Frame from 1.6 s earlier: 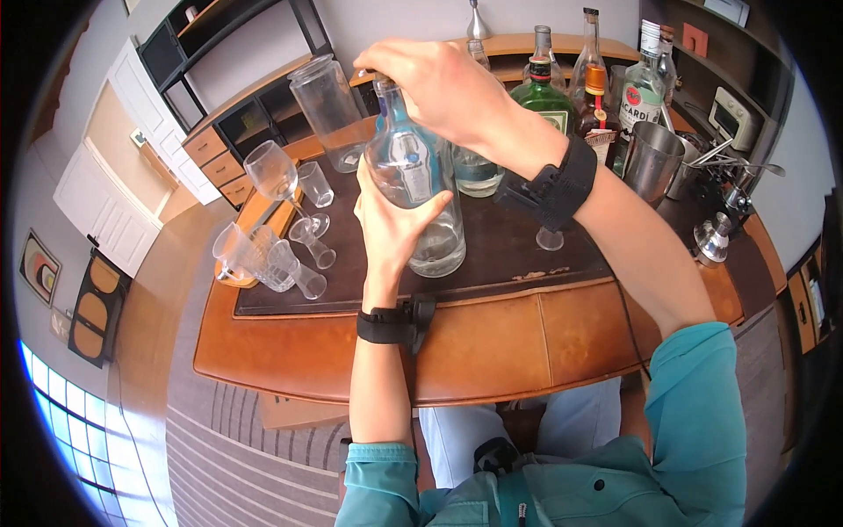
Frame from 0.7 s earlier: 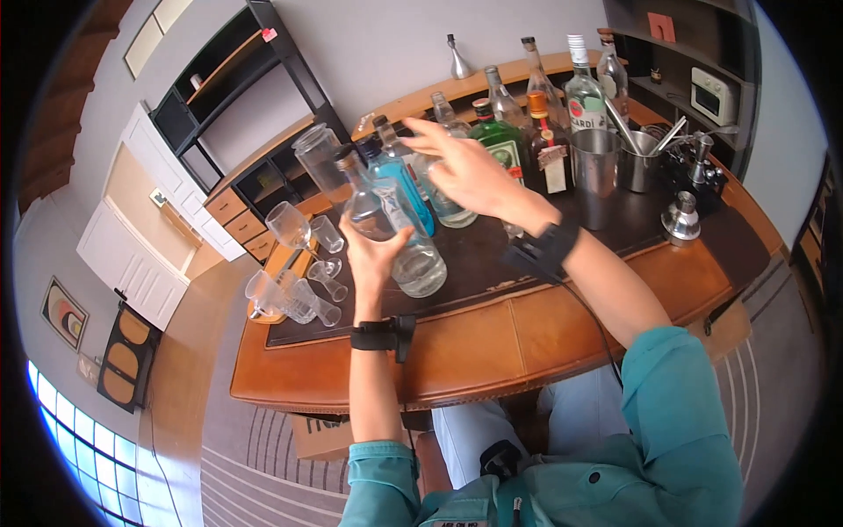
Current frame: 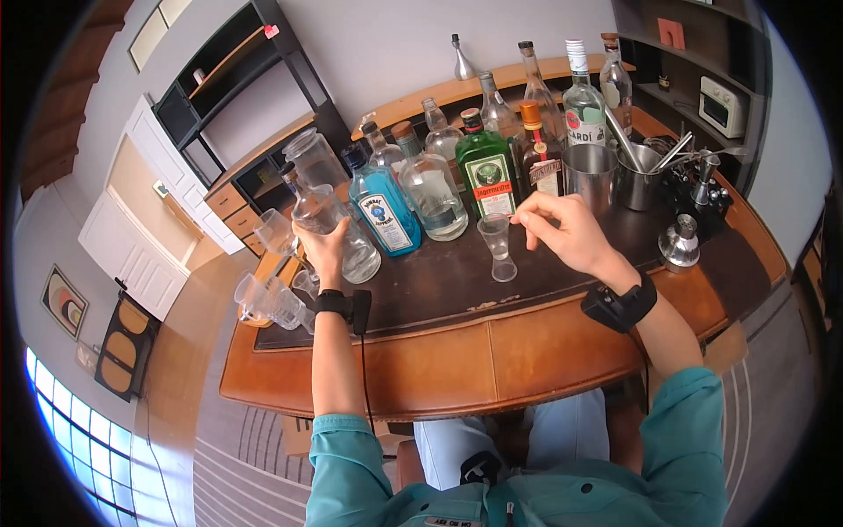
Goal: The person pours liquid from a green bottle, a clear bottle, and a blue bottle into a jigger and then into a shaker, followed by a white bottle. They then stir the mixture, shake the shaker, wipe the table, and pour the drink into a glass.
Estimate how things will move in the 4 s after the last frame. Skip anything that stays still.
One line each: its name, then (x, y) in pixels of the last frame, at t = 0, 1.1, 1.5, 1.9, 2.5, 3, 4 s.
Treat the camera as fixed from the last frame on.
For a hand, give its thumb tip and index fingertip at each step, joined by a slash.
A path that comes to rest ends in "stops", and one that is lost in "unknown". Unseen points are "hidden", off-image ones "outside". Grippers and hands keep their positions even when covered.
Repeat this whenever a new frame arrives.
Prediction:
clear plastic jigger: (498, 246) (498, 246) (498, 246) (498, 246) (514, 165) (513, 177) (490, 161)
steel shaker tin: (589, 182) (589, 182) (589, 182) (591, 195) (566, 214) (542, 238) (541, 238)
left hand: (346, 219)/(297, 212) (350, 204)/(300, 203) (329, 201)/(293, 209) (494, 247)/(471, 213) (522, 176)/(503, 144) (499, 180)/(520, 157) (505, 181)/(518, 167)
right hand: (523, 217)/(518, 222) (594, 177)/(603, 166) (605, 165)/(643, 136) (581, 189)/(617, 145) (557, 222)/(576, 163) (537, 251)/(546, 187) (536, 251)/(542, 185)

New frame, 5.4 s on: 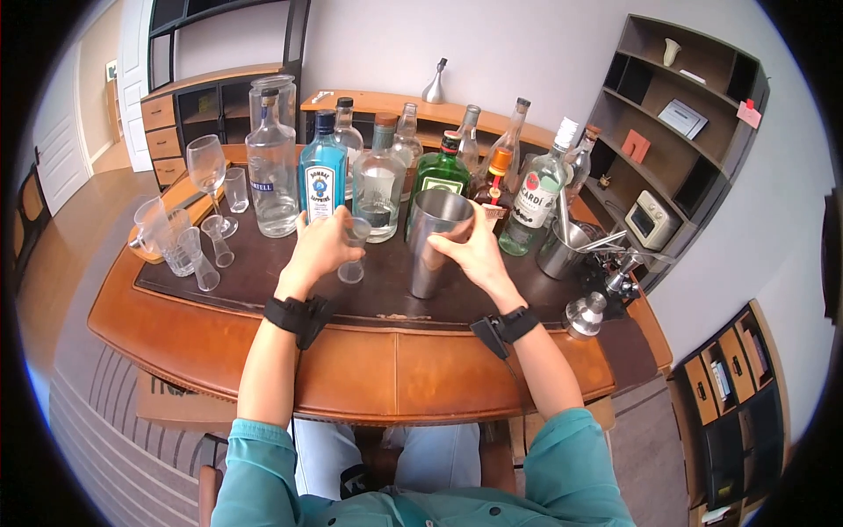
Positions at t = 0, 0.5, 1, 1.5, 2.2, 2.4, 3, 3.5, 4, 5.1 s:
clear plastic jigger: (353, 248) (357, 286) (442, 270) (453, 259) (445, 266) stops
steel shaker tin: (435, 241) (369, 212) (374, 194) stops
Bacardi rum bottle: (536, 198) (536, 198) (536, 198) (535, 198) (553, 290) (532, 290) (494, 279) (496, 281) (470, 249) (449, 256)
white Bacardi screw cap: (569, 125) (569, 125) (569, 125) (570, 126) (603, 167) (568, 167) (488, 157) (528, 159) (540, 177) (527, 205)
left hand: (360, 252)/(348, 222) (354, 298)/(363, 267) (447, 277)/(446, 241) (466, 273)/(446, 222) (561, 205)/(564, 166) (535, 188)/(545, 141) (496, 175)/(501, 156) (512, 250)/(518, 134) (472, 280)/(471, 174) (448, 277)/(463, 214)
right hand: (432, 241)/(462, 198) (364, 220)/(400, 179) (543, 155)/(549, 150) (550, 144)/(557, 141) (583, 215)/(572, 195) (550, 232)/(535, 199) (481, 230)/(477, 202) (502, 239)/(496, 191) (495, 212)/(497, 184) (516, 201)/(520, 198)

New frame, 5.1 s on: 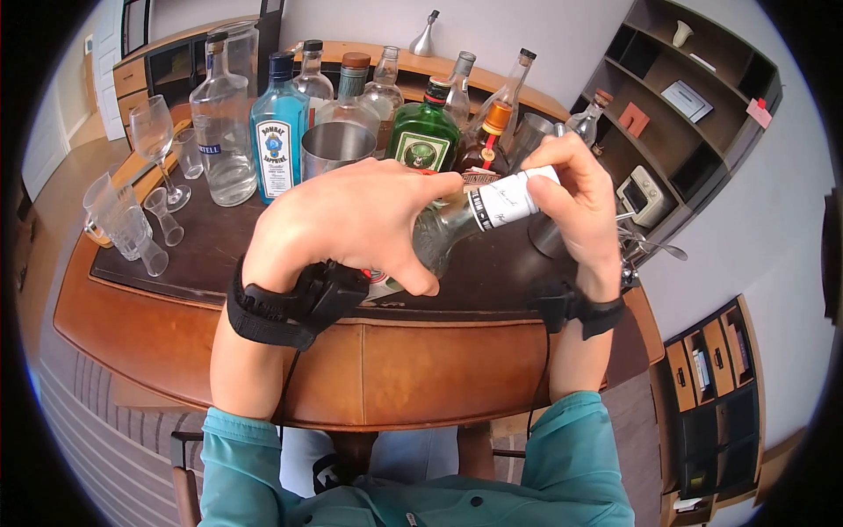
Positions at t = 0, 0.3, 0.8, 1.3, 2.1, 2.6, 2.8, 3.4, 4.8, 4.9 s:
clear plastic jigger: (418, 266) (418, 266) (418, 266) (418, 266) (418, 266) (418, 266) (418, 266) (427, 231) (395, 236) (396, 234)
Bacardi rum bottle: (428, 237) (429, 237) (432, 248) (430, 247) (427, 238) (537, 219) (547, 217) (546, 222) (539, 228) (539, 229)
white Bacardi screw cap: (544, 183) (539, 185) (544, 206) (547, 200) (475, 258) stops
left hand: (426, 277)/(450, 186) (426, 277)/(436, 197) (423, 291)/(439, 212) (419, 291)/(434, 216) (413, 282)/(421, 205) (584, 244)/(516, 139) (488, 238)/(452, 164) (437, 226)/(423, 186) (398, 234)/(412, 188) (398, 232)/(411, 185)
right hand: (528, 175)/(533, 171) (516, 181)/(521, 183) (535, 187)/(532, 201) (533, 217)/(532, 202) (480, 264)/(485, 235) (466, 292)/(554, 212) (513, 268)/(589, 200) (553, 260)/(588, 204) unknown

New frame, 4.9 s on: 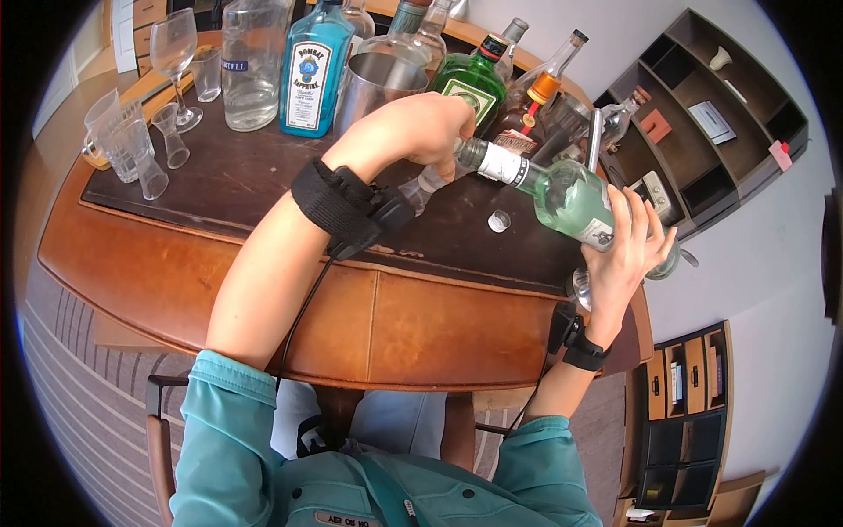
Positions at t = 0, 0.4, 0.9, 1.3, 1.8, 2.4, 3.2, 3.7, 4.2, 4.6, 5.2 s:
clear plastic jigger: (432, 179) (467, 172) (452, 190) (453, 185) (448, 153) stops
Bacardi rum bottle: (577, 202) (592, 201) (624, 210) (549, 204) (533, 203) stops
white Bacardi screw cap: (499, 221) (499, 221) (499, 221) hidden hidden hidden (665, 70) (658, 72) (653, 71) (660, 71) (652, 77)
left hand: (438, 177)/(457, 132) (471, 160)/(474, 112) (453, 185)/(460, 144) (450, 178)/(457, 135) (597, 186)/(571, 124) (578, 210)/(572, 128) stops
right hand: (589, 242)/(610, 189) (593, 242)/(631, 193) (568, 235)/(632, 200) (509, 238)/(551, 182) (566, 181)/(540, 165) (554, 206)/(552, 180) (680, 85)/(656, 57) (669, 84)/(645, 64) (652, 67)/(645, 64) (687, 49)/(654, 54) (634, 54)/(659, 95)

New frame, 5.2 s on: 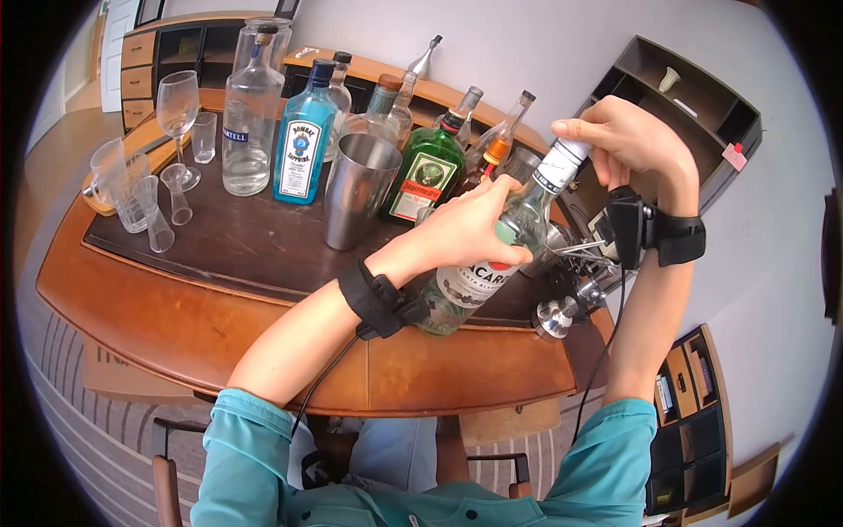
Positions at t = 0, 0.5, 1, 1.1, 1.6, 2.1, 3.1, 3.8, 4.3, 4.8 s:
clear plastic jigger: (422, 219) (422, 219) (422, 219) (422, 219) (422, 219) (417, 249) (424, 242) (438, 215) (318, 137) (324, 129)
Bacardi rum bottle: (493, 253) (491, 254) (489, 253) (489, 252) (497, 259) (521, 225) (524, 199) stops
white Bacardi screw cap: (574, 141) (574, 142) (573, 141) (570, 141) (595, 161) (585, 149) (574, 132) (580, 135) hidden hidden
left hand: (520, 254)/(514, 189) (521, 256)/(514, 190) (522, 259)/(516, 191) (523, 257)/(512, 188) (439, 234)/(455, 163) (430, 252)/(428, 197) (427, 249)/(416, 210) (443, 218)/(439, 187) (330, 140)/(337, 106) (315, 133)/(332, 98)
right hand: (556, 130)/(582, 152) (579, 146)/(576, 128) (576, 151)/(566, 138) (569, 142)/(568, 134) (501, 235)/(542, 206) (531, 185)/(565, 180) (532, 167)/(556, 154) (560, 168)/(589, 170) (486, 221)/(466, 235) (478, 228)/(449, 237)

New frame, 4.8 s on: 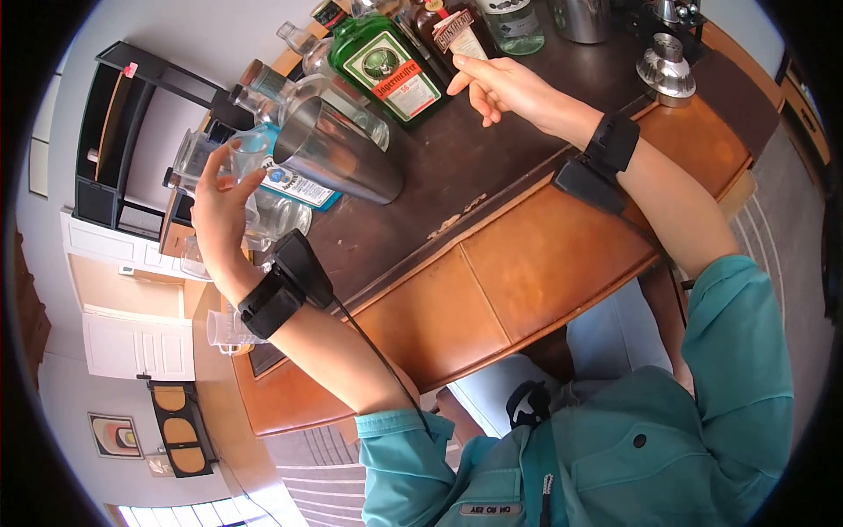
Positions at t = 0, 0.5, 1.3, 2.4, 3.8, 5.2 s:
clear plastic jigger: (257, 165) (244, 147) (245, 143) (248, 141) (272, 262) (257, 263)
left hand: (253, 178)/(232, 147) (255, 168)/(230, 133) (253, 164)/(238, 126) (261, 159)/(240, 126) (268, 268)/(239, 249) (235, 243)/(219, 245)
right hand: (458, 59)/(454, 93) (452, 85)/(450, 114) (454, 83)/(448, 113) unknown

